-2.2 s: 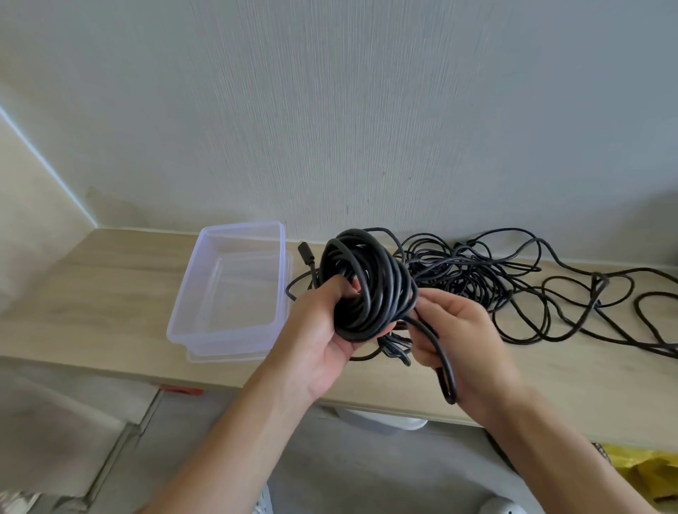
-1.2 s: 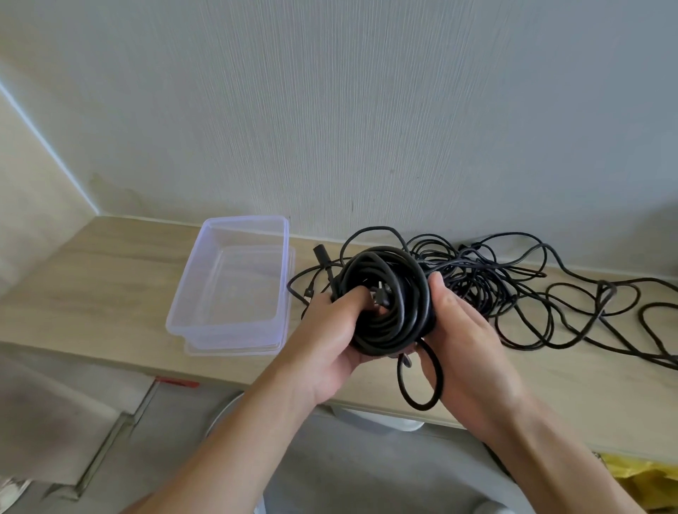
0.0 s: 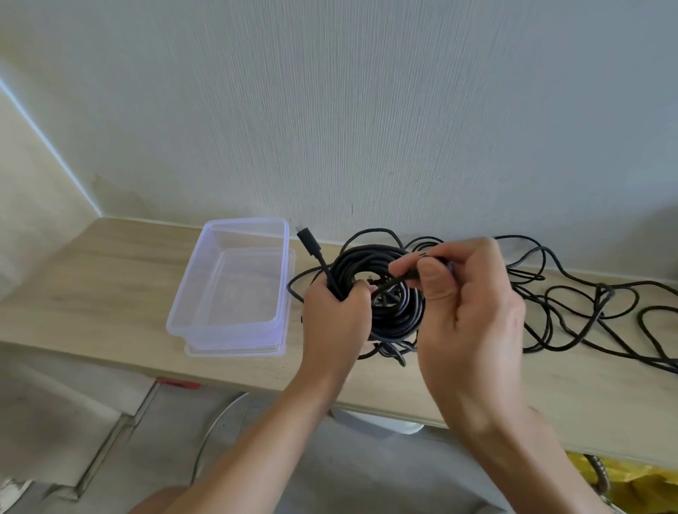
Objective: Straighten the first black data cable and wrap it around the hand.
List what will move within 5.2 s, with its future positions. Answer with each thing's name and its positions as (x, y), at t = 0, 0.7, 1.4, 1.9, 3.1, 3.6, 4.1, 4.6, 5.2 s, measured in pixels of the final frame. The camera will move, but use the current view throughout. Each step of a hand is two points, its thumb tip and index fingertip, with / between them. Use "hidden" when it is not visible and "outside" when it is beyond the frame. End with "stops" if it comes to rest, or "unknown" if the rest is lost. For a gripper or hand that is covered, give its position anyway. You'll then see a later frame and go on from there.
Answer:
coiled black data cable: (379, 290) (357, 255) (355, 252) (307, 232) (360, 246) (403, 280) (413, 292) (383, 268) (384, 265)
left hand: (369, 284)/(378, 285) (345, 255)/(342, 252) (339, 255)/(335, 246) (307, 254)/(322, 248) (366, 255)/(373, 259) (399, 281)/(413, 279) (414, 283)/(436, 282) (365, 282)/(379, 275) (371, 278)/(375, 263)
right hand: (434, 253)/(422, 259) (382, 291)/(376, 348) (345, 317)/(338, 336) (316, 409)/(319, 409) (439, 298)/(424, 284) (414, 297)/(391, 292) (464, 265)/(424, 274) (394, 291)/(402, 284) (400, 283)/(398, 280)

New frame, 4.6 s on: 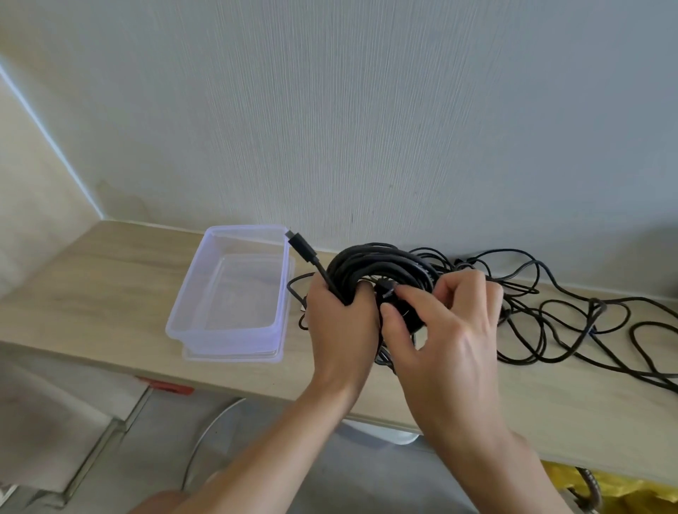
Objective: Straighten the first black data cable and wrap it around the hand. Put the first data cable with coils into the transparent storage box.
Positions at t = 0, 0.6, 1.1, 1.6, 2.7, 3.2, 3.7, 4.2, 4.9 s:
coiled black data cable: (381, 278) (383, 275) (373, 274) (339, 259) (227, 244) (241, 277) (240, 269) (227, 245) (210, 257)
left hand: (363, 291)/(378, 284) (369, 287)/(374, 272) (351, 282)/(359, 286) (333, 283)/(333, 289) (213, 244)/(196, 247) (233, 272)/(226, 275) (220, 261)/(219, 254) (213, 242)/(216, 235) (220, 285)/(226, 264)
right hand: (391, 300)/(399, 294) (398, 293)/(396, 289) (352, 342)/(342, 331) (342, 332)/(356, 292) (214, 270)/(247, 241) (224, 260)/(255, 211) (235, 233)/(248, 253) (201, 228)/(224, 234) (254, 279)/(235, 250)

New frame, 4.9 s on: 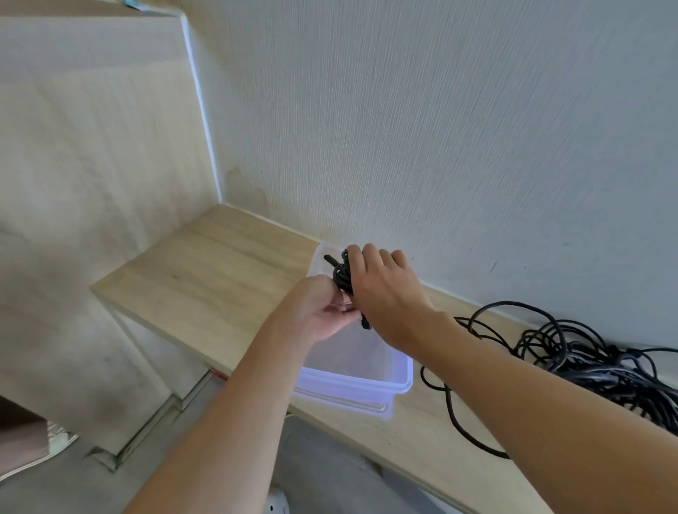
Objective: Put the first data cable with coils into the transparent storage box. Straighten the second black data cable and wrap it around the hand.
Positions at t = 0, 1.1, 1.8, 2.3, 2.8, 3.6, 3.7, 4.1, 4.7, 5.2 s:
coiled black data cable: (344, 276) (356, 300) (350, 296) (347, 277) (344, 272) (353, 287) stops
long loose black data cable: (588, 371) (588, 371) (588, 371) (588, 371) (588, 371) (489, 346) (513, 357) (535, 353) (567, 356) outside
left hand: (344, 307)/(359, 287) (341, 294)/(334, 264) (337, 296)/(334, 267) (337, 288)/(332, 268) (345, 288)/(350, 277) (489, 359)/(512, 353) (531, 385)/(553, 380) (580, 389)/(590, 385) outside outside
right hand: (380, 309)/(368, 272) (391, 274)/(366, 261) (364, 299)/(367, 308) (373, 324)/(354, 284) (363, 316)/(355, 260) (615, 397)/(577, 376) outside/(641, 410) (648, 434)/(616, 423) outside outside

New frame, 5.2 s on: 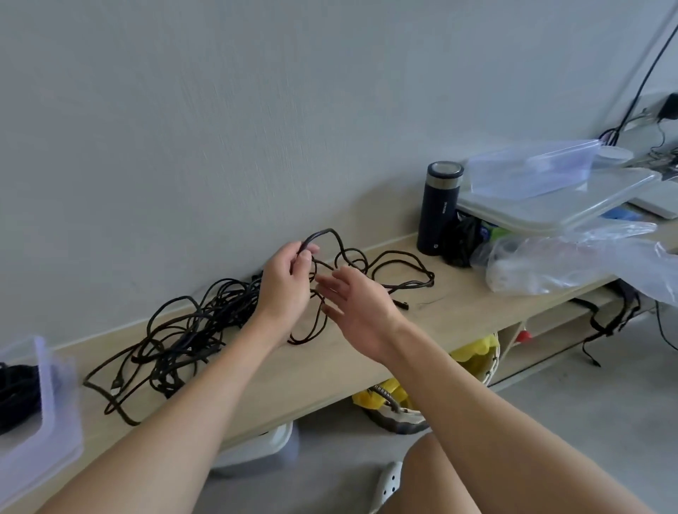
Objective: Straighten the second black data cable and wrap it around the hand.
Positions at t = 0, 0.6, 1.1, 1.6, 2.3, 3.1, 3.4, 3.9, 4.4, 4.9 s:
long loose black data cable: (312, 242) (291, 273) (303, 280) (327, 296) (234, 165) (86, 282) (79, 299) (151, 292) (117, 340) (115, 347)
left hand: (302, 252)/(318, 253) (265, 285)/(282, 294) (258, 299)/(277, 309) (289, 299)/(296, 267) (139, 195)/(160, 261) outside outside (38, 458)/(118, 448) outside outside
right hand: (336, 275)/(321, 275) (407, 294)/(404, 306) (417, 311)/(419, 319) (427, 278)/(420, 276) (273, 169)/(277, 163) (29, 188)/outside (29, 241)/outside (89, 239)/(21, 223) (98, 257)/(42, 245) (122, 249)/(63, 237)

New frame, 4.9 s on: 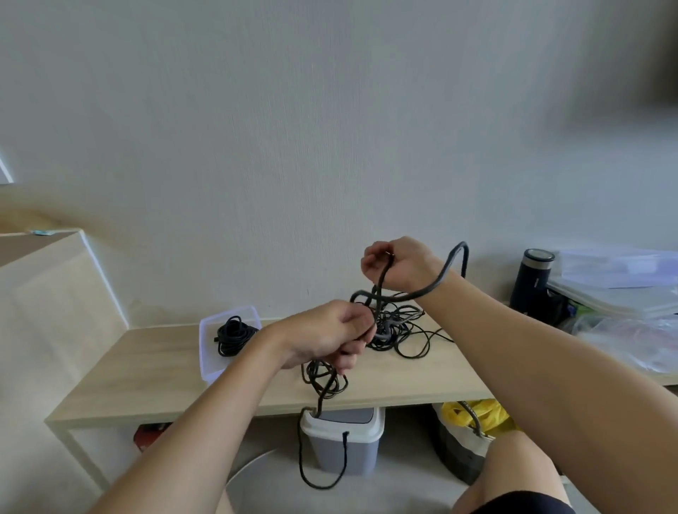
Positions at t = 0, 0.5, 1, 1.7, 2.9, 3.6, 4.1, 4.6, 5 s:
long loose black data cable: (377, 295) (360, 293) (363, 281) (357, 248) (364, 283) (370, 274) (392, 266) (373, 264) (379, 271)
left hand: (375, 312)/(367, 336) (355, 283)/(362, 298) (362, 277)/(363, 287) (361, 252)/(367, 267) (352, 315)/(346, 338) (355, 285)/(351, 306) (357, 310)/(356, 331) (357, 272)/(361, 290) (376, 274)/(380, 292)
right hand: (385, 257)/(383, 247) (371, 262)/(368, 250) (368, 250)/(367, 233) (366, 227)/(369, 214) (389, 237)/(389, 242) (372, 229)/(370, 222) (398, 237)/(401, 231) (377, 247)/(372, 239) (383, 251)/(391, 242)

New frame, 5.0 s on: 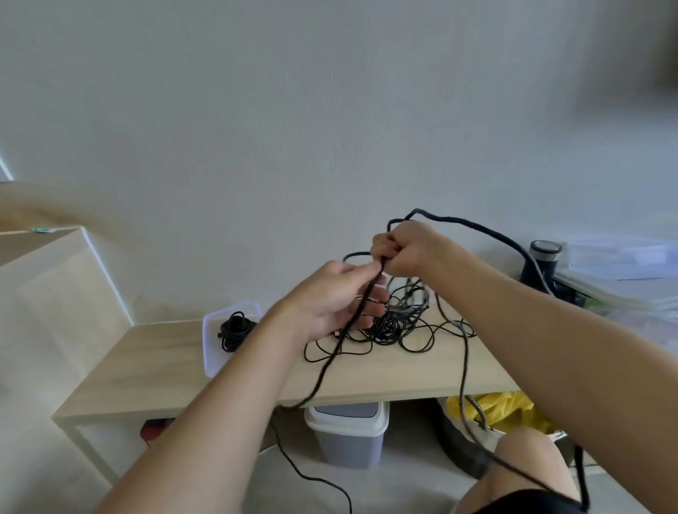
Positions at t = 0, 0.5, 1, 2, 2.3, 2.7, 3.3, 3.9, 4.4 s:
long loose black data cable: (382, 265) (377, 262) (367, 241) (391, 267) (363, 254) (330, 241) (342, 247) (339, 250) (343, 237)
left hand: (379, 268)/(384, 286) (349, 274)/(355, 298) (369, 262)/(381, 278) (364, 283)/(365, 304) (380, 277)/(393, 290) (364, 295)/(382, 284) (336, 285)/(353, 278) (335, 271)/(346, 265) (344, 259)/(344, 276)
right hand: (387, 244)/(394, 235) (373, 240)/(376, 233) (360, 233)/(353, 240) (418, 219)/(415, 217) (392, 200)/(389, 208) (391, 183)/(391, 188) (367, 250)/(367, 265) (335, 239)/(339, 264) (353, 243)/(345, 226)

